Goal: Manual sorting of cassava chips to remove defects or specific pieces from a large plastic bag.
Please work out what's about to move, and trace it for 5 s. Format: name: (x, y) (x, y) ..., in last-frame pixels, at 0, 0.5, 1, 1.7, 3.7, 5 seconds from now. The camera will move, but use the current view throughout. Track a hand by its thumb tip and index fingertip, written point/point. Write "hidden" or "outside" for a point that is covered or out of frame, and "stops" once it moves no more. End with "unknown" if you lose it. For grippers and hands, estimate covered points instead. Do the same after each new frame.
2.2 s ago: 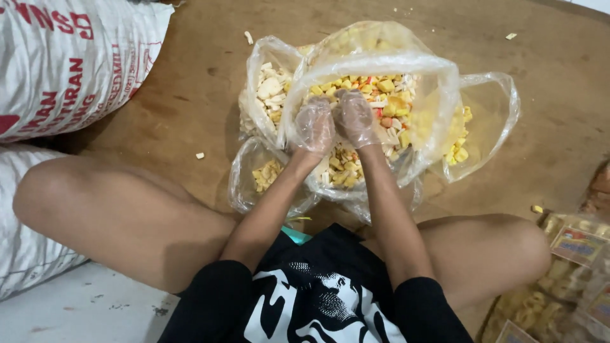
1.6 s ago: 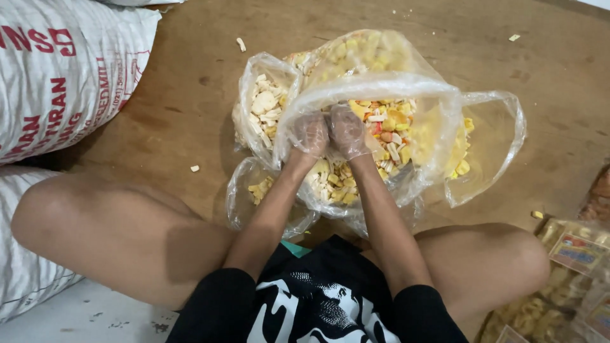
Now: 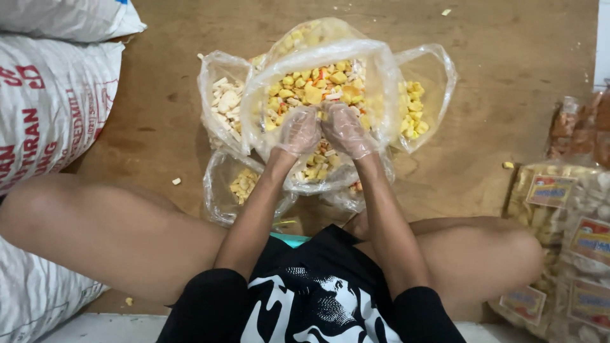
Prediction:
handful of yellow chips: (321, 115) (384, 106) (448, 104) hidden hidden hidden
left hand: (318, 119)/(316, 114) (375, 115)/(376, 109) (433, 106)/(439, 90) (381, 105)/(376, 92) (272, 128)/(269, 110) (452, 102)/(464, 92)
right hand: (316, 123)/(318, 111) (379, 114)/(382, 103) (448, 113)/(460, 92) (386, 105)/(384, 92) (290, 120)/(286, 114) (462, 105)/(466, 100)

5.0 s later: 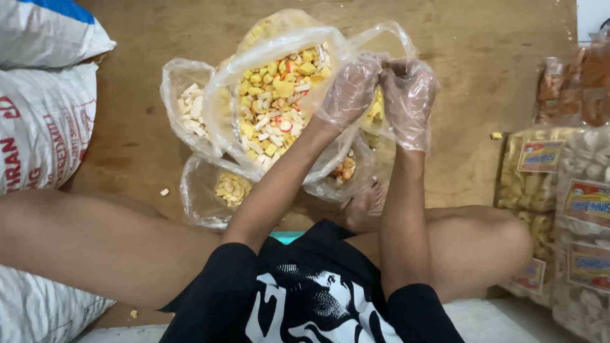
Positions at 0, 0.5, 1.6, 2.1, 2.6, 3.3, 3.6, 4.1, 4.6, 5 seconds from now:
handful of white chips: hidden hidden hidden hidden hidden (244, 104) (233, 90) (154, 93) hidden hidden
left hand: (375, 73)/(386, 61) (389, 71)/(397, 64) (235, 120)/(236, 110) (258, 127)/(258, 130) (234, 125)/(237, 114) (249, 116)/(252, 118) (250, 112)/(241, 107) (169, 120)/(174, 112) (143, 116)/(147, 104) (167, 124)/(171, 111)
right hand: (386, 74)/(389, 68) (391, 69)/(397, 69) (274, 121)/(272, 116) (270, 128)/(275, 130) (264, 132)/(264, 123) (246, 109)/(240, 96) (229, 100)/(223, 86) (153, 100)/(145, 83) (145, 90)/(133, 79) (213, 94)/(213, 94)

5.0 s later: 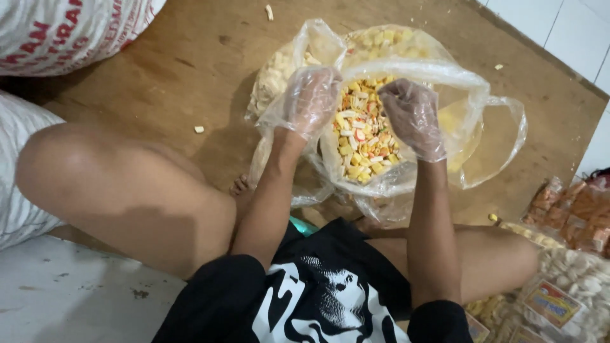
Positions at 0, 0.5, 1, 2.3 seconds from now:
left hand: (304, 88)/(314, 77) (320, 109)/(333, 96) (352, 115)/(358, 108) (346, 88)/(348, 77)
right hand: (384, 94)/(381, 93) (360, 130)/(355, 122) (354, 130)/(356, 122) (355, 88)/(360, 82)

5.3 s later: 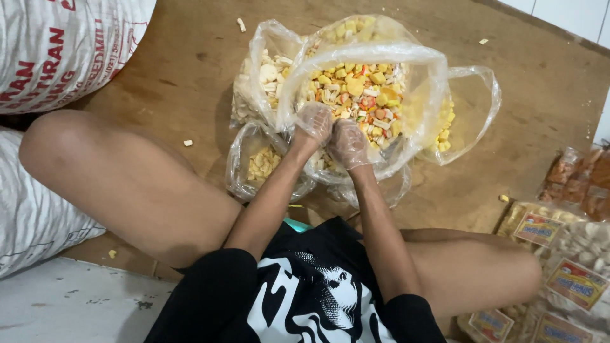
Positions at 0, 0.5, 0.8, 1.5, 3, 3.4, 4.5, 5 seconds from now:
handful of white chips: hidden (345, 97) (332, 81) (270, 77) hidden hidden hidden hidden
left hand: (326, 117)/(327, 117) (348, 102)/(344, 101) (332, 86)/(334, 80) (271, 80)/(270, 72) (326, 115)/(330, 106) (329, 115)/(332, 109) (303, 105)/(302, 107) (294, 104)/(296, 105)
right hand: (326, 132)/(334, 131) (345, 99)/(347, 96) (333, 90)/(337, 79) (273, 85)/(275, 74) (343, 112)/(339, 104) (322, 118)/(321, 107) (323, 116)/(321, 108) (330, 110)/(330, 103)

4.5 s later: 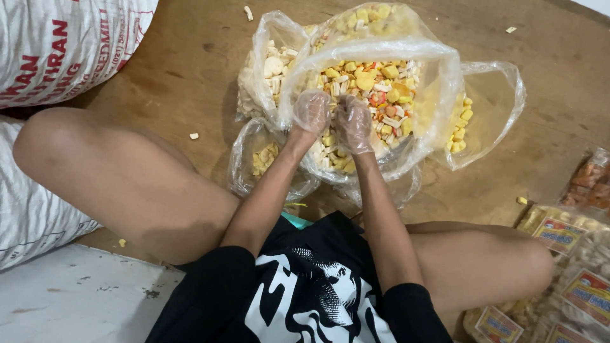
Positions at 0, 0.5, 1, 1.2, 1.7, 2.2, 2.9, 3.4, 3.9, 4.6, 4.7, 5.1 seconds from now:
left hand: (314, 99)/(313, 102) (305, 98)/(308, 98) (305, 99)/(315, 89) (306, 99)/(315, 89) (311, 99)/(318, 89) (320, 102)/(325, 93) (326, 111)/(329, 104) (302, 128)/(297, 110) (252, 143)/(246, 153) (288, 124)/(282, 129) (300, 120)/(294, 127) (330, 118)/(333, 111)
right hand: (335, 111)/(334, 102) (343, 104)/(343, 97) (339, 108)/(339, 109) (334, 110)/(339, 108) (339, 105)/(339, 100) (326, 106)/(327, 94) (343, 98)/(345, 94) (321, 128)/(320, 122) (280, 155)/(285, 153) (300, 136)/(299, 133) (317, 120)/(318, 113) (367, 96)/(372, 86)

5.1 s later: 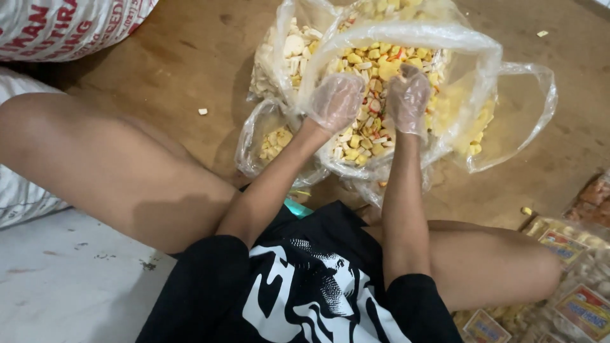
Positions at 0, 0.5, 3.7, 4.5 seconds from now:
left hand: (353, 99)/(356, 92) (366, 103)/(356, 97) (352, 93)/(341, 95) (338, 97)/(349, 89)
right hand: (393, 80)/(400, 69) (387, 80)/(396, 71) (382, 105)/(381, 87) (363, 121)/(361, 113)

